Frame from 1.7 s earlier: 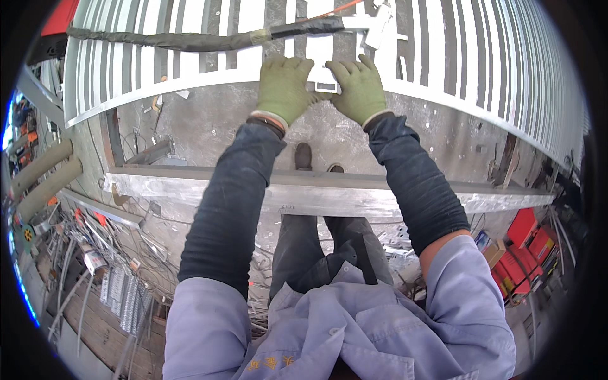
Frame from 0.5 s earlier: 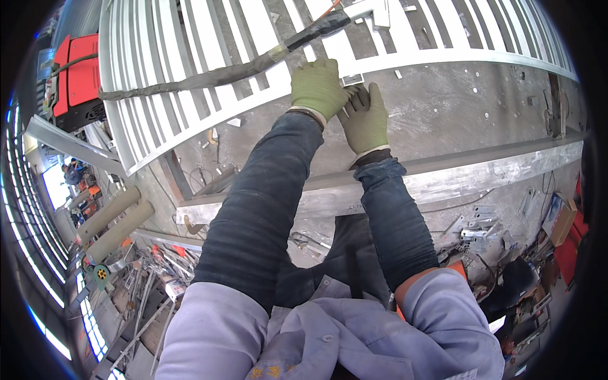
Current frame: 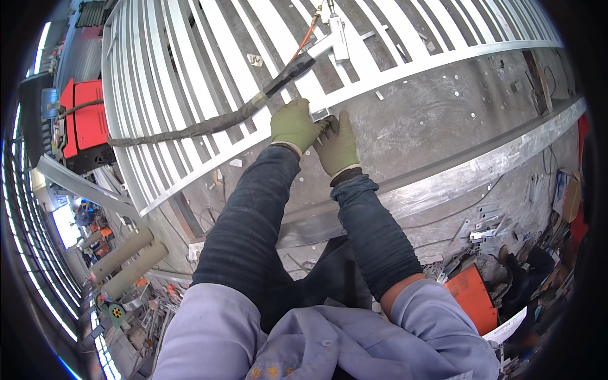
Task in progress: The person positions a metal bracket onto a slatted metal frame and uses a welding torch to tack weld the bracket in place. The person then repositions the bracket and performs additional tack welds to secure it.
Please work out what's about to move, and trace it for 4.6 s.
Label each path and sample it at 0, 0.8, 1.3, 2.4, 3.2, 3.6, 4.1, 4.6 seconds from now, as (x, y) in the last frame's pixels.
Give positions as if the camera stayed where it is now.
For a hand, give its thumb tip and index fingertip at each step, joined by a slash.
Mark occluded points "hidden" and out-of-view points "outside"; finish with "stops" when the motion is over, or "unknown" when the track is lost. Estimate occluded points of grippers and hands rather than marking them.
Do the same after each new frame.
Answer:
welding torch with wrapped cable: (333, 41) (333, 41) (334, 44) (249, 101) stops
left hand: (327, 121)/(304, 107) (320, 127)/(303, 109) (320, 64)/(314, 41) (247, 129)/(252, 122) (254, 125)/(260, 119) (256, 126)/(261, 117) (253, 127)/(261, 116) (251, 129)/(259, 118)
right hand: (346, 111)/(324, 113) (353, 115)/(326, 119) (357, 120)/(331, 128) (357, 121)/(336, 124) stops

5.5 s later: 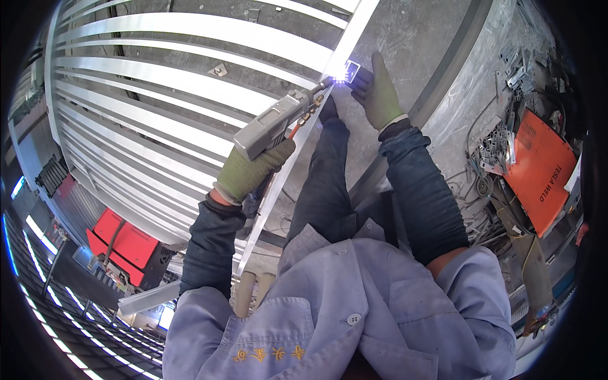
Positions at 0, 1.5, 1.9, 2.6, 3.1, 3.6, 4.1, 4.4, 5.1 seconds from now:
welding torch with wrapped cable: (273, 124) (298, 171) (365, 180) (383, 181) (409, 197) (436, 209) (326, 297) (409, 312) (450, 184)
left hand: (294, 148)/(285, 129) (318, 191)/(291, 173) (359, 222)/(347, 185) (251, 263)/(239, 254) (271, 272)/(257, 259) (206, 233)/(212, 227) (167, 295)/(169, 293) (171, 275)/(175, 270) (206, 215)/(199, 219)
right hand: (378, 54)/(350, 65) (356, 220)/(351, 182) (321, 210)/(315, 194) (376, 188)/(360, 180) (429, 156)/(427, 138) (464, 163)/(447, 151) (378, 187)/(352, 180) (494, 168)/(465, 150) (465, 198)/(449, 173)

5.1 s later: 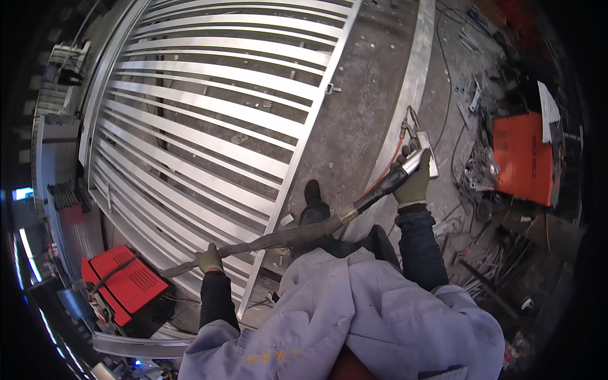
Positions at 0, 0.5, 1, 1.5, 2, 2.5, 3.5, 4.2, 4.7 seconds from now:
welding torch with wrapped cable: (419, 158) (361, 165) (353, 157) (342, 166) (337, 169) (338, 167) (353, 154) (345, 183) (344, 184)
left hand: (211, 244)/(203, 252) (316, 201)/(306, 194) (342, 239)/(332, 231) (306, 192)/(303, 181) (319, 200)/(312, 188) (320, 200)/(313, 188) (346, 206)/(341, 185) (314, 215)/(303, 200) (296, 226)/(285, 210)
right hand: (429, 150)/(412, 145) (370, 158)/(350, 157) (366, 152)/(344, 150) (342, 175)/(327, 192) (328, 108)/(334, 96) (328, 108)/(335, 97) (348, 168)/(350, 150) (351, 201)/(352, 168) (384, 201)/(384, 174)

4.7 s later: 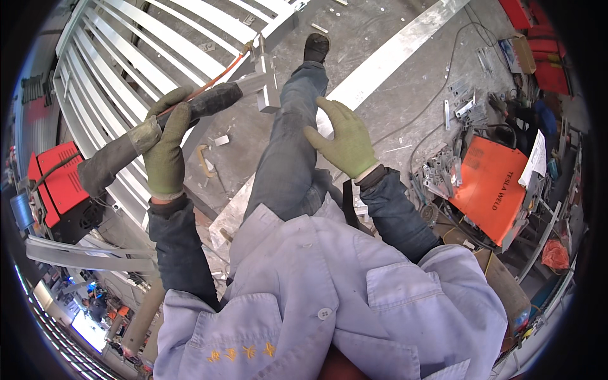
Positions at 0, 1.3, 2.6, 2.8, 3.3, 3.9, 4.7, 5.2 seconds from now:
welding torch with wrapped cable: (258, 82) (286, 61) (285, 56) (285, 58) (287, 62) (285, 57) stops
left hand: (181, 107)/(183, 91) (253, 67)/(249, 56) (227, 55)/(231, 49) (228, 57)/(232, 50) (262, 73)/(244, 50) (262, 75)/(242, 51) (218, 58)/(222, 53) (219, 56)/(220, 49)
right hand: (310, 130)/(322, 101) (273, 73)/(279, 54) (270, 67)/(276, 50) (271, 67)/(276, 50) (276, 66)/(278, 50) (275, 63)/(277, 49) (272, 63)/(274, 53) (270, 62)/(274, 54)

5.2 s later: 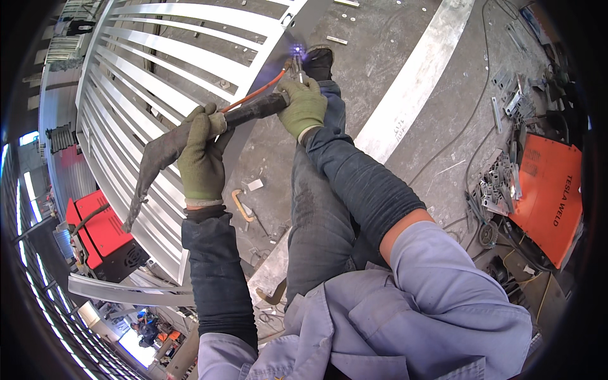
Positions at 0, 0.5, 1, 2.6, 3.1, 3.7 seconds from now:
welding torch with wrapped cable: (295, 90) (295, 90) (293, 90) (287, 87) (286, 87) (275, 87)
left hand: (196, 120)/(202, 107) (195, 120)/(201, 106) (189, 120)/(194, 106) (170, 131)/(178, 113) (162, 135)/(170, 116) (148, 156)/(153, 131)
right hand: (279, 100)/(282, 89) (279, 99)/(281, 89) (276, 101)/(279, 87) (270, 98)/(272, 85) (268, 98)/(269, 82) (259, 92)/(259, 79)

